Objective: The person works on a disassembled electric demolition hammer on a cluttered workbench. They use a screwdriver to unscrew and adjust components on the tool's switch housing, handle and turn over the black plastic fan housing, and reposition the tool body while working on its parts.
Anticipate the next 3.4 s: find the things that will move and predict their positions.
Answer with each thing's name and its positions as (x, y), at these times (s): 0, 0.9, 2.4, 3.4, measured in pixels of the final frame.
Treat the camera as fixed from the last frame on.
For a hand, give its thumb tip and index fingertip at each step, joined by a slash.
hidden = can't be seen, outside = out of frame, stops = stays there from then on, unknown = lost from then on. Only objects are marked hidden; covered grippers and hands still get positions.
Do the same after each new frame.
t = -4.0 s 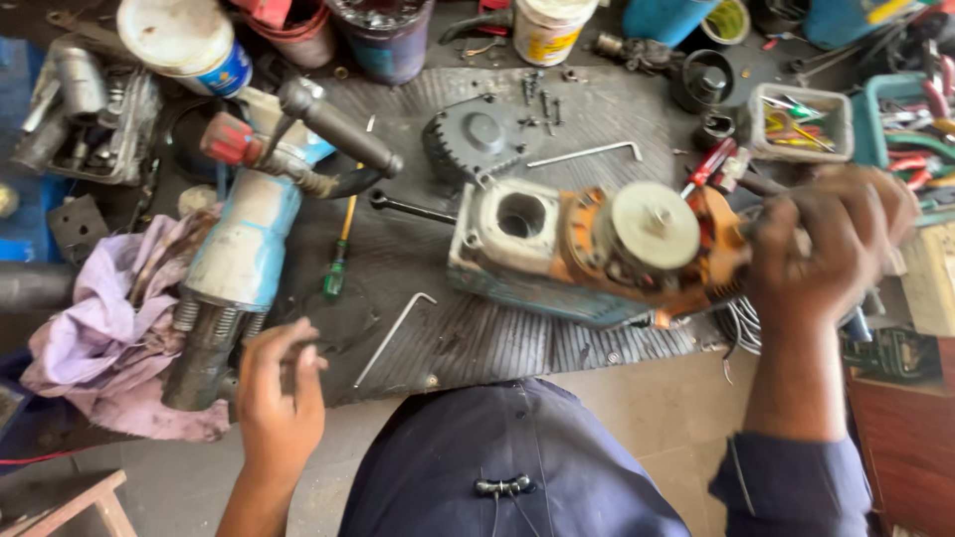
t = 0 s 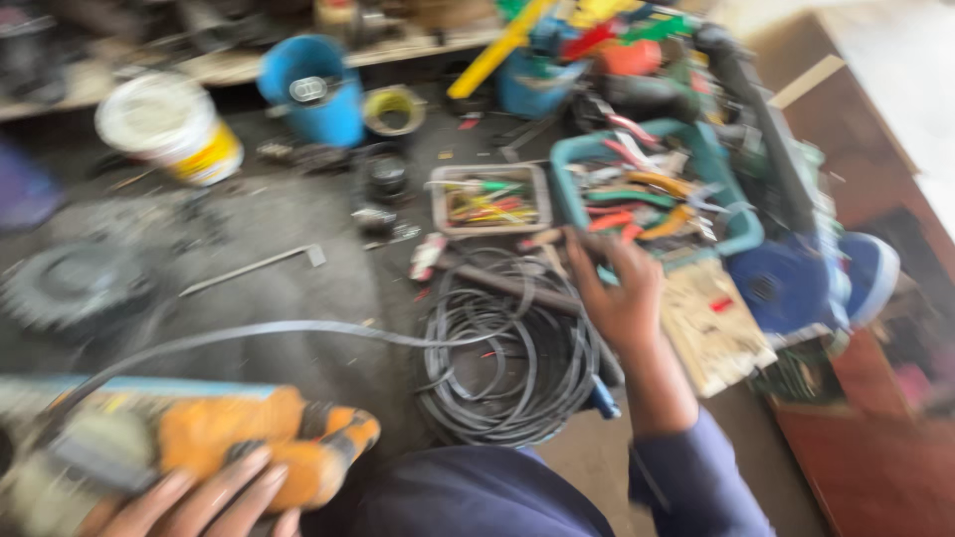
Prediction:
orange and blue demolition hammer body: (149, 455) (112, 479) stops
left hand: (283, 488)/(268, 456) outside outside outside
right hand: (575, 250)/(576, 236) (407, 376)/(404, 340) outside/(97, 484) outside

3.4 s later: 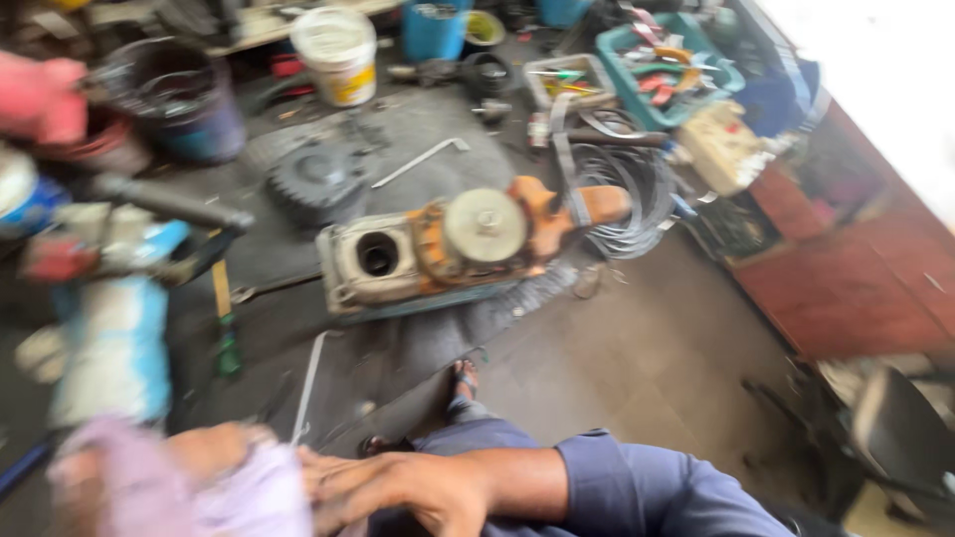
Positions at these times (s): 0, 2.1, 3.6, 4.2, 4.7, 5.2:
orange and blue demolition hammer body: (470, 246) (470, 246) (470, 246) (463, 212) (445, 213) (446, 208)
pink cloth rag: (194, 485) (45, 481) (115, 458) stops
left hand: (183, 437)/(199, 451) (70, 470)/(5, 459) (445, 324)/(439, 295) (466, 162)/(447, 128) (411, 126)/(404, 104) (407, 122)/(406, 107)
right hand: outside/(322, 520) (506, 288)/(511, 270) (569, 240)/(594, 186) (514, 136)/(552, 150) (501, 121)/(537, 135) (501, 122)/(541, 135)

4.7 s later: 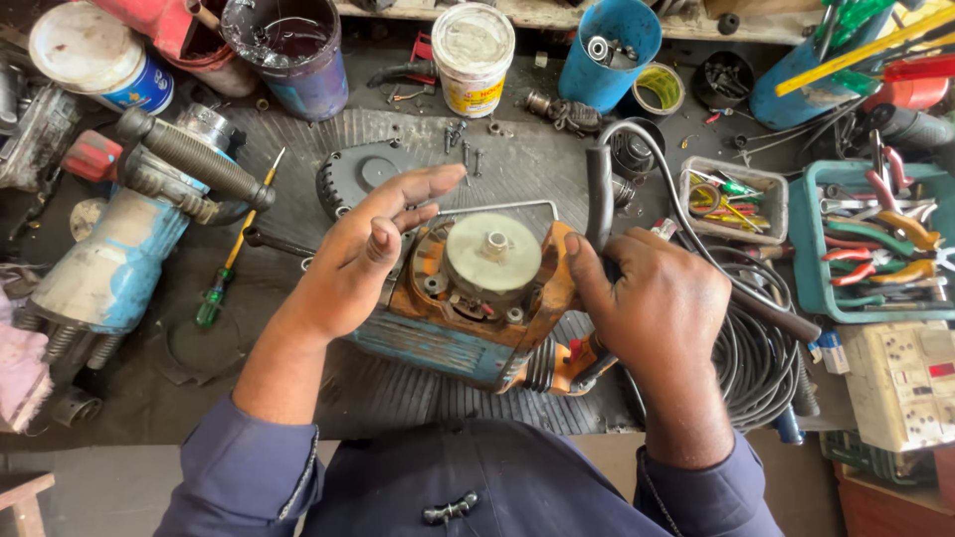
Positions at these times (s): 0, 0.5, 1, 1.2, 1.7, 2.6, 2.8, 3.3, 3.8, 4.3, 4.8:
orange and blue demolition hammer body: (466, 295) (469, 294) (474, 308) (479, 327) (478, 343) (483, 318) (482, 323) (477, 333) (477, 336) (477, 333) (476, 292)
left hand: (384, 236)/(451, 174) (379, 230)/(452, 178) (457, 331)/(466, 205) (475, 382)/(484, 217) (450, 385)/(466, 220) (441, 377)/(475, 202) (423, 372)/(475, 212) (421, 376)/(475, 231) (422, 379)/(476, 235) (424, 375)/(478, 235) (430, 324)/(478, 218)
right hand: (572, 241)/(614, 275) (571, 242)/(617, 279) (570, 280)/(614, 302) (569, 308)/(606, 318) (563, 326)/(596, 313) (567, 293)/(608, 301) (565, 298)/(607, 305) (562, 312)/(604, 311) (561, 312)/(601, 304) (561, 308)/(610, 310) (568, 230)/(617, 266)

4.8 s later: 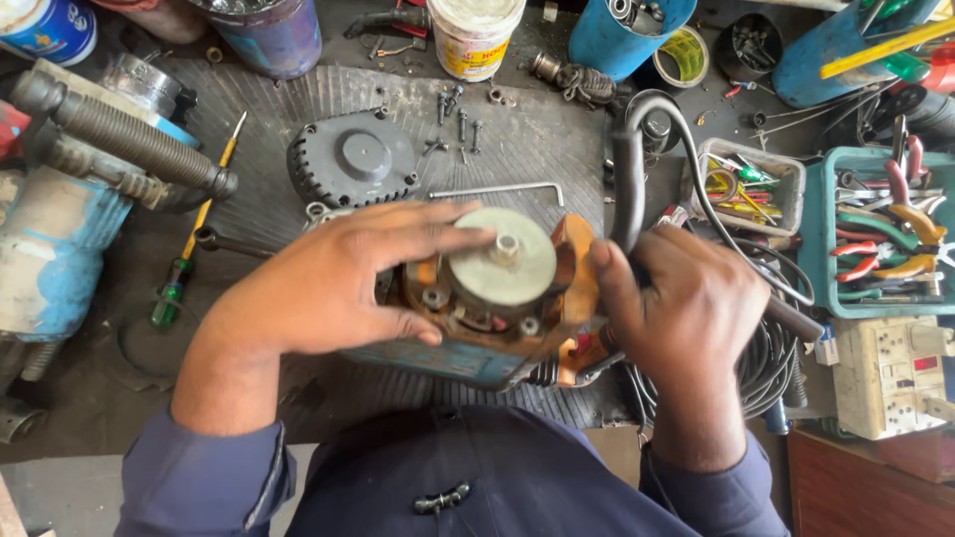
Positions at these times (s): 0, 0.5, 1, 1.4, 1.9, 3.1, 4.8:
orange and blue demolition hammer body: (477, 295) (471, 293) (464, 360) (461, 380) (406, 359) (447, 340) (469, 315)
left hand: (433, 349)/(492, 232) (487, 337)/(492, 232) (467, 425)/(488, 339) (438, 450)/(469, 380) (375, 357)/(397, 351) (428, 341)/(446, 313) (533, 167)/(492, 150)
right hand: (593, 243)/(643, 283) (592, 247)/(643, 287) (573, 383)/(625, 353) (550, 418)/(611, 376) (555, 435)/(609, 380) (642, 432)/(649, 401) outside

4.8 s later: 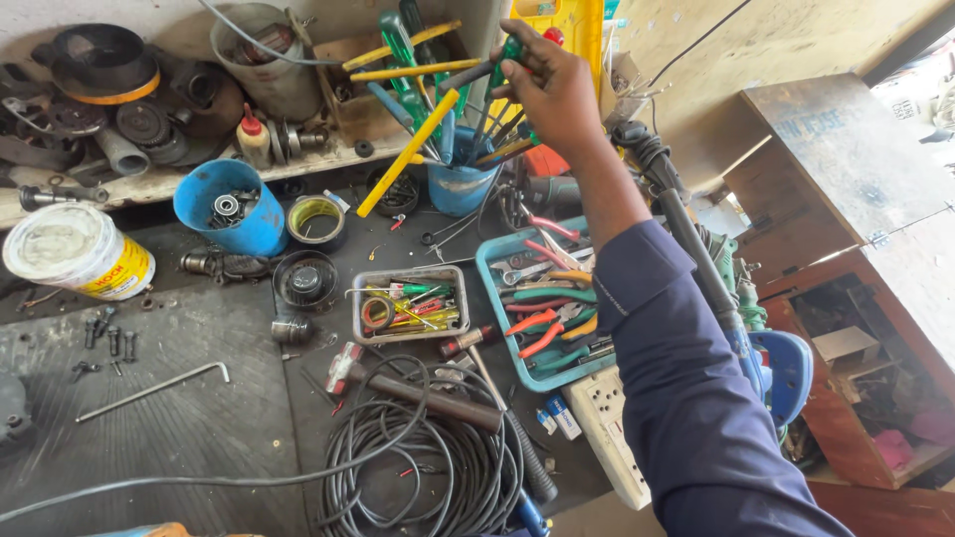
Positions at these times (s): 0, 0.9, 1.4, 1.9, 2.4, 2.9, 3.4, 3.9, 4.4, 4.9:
orange and blue demolition hammer body: (149, 531) outside outside outside stops
green-handled screwdriver with bare steel shaft: (498, 78) outside outside outside outside outside outside outside outside outside
left hand: (76, 384)/(50, 377) outside outside outside outside outside outside outside outside outside
right hand: (497, 61)/(497, 12) outside outside outside outside outside outside outside outside outside

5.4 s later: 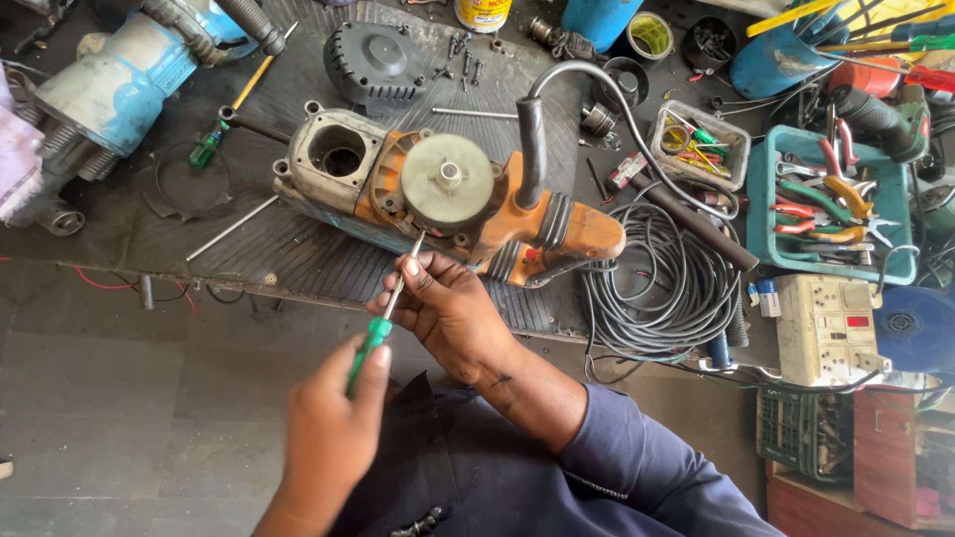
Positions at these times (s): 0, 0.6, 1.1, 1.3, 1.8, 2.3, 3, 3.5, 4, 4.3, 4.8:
green-handled screwdriver with bare steel shaft: (385, 318) (381, 320) (384, 324) (381, 319) (385, 327) (380, 321) (326, 351) (327, 358) (308, 325) (304, 321) (406, 281)
left hand: (383, 354)/(375, 338) (354, 344)/(399, 352) (389, 374)/(349, 349) (345, 338)/(395, 352) (384, 361)/(360, 325) (380, 342)/(380, 327) (309, 368)/(344, 369) (310, 371)/(340, 374) (300, 344)/(325, 343) (345, 317)/(333, 323) (438, 280)/(432, 251)
right hand: (413, 263)/(402, 271) (410, 260)/(396, 258) (411, 258)/(409, 264) (412, 276)/(399, 261) (410, 284)/(399, 271) (444, 247)/(418, 243) (418, 297)/(430, 270) (432, 253)/(440, 255) (434, 268)/(440, 262) (447, 338)/(454, 334) (697, 318)/(682, 299)

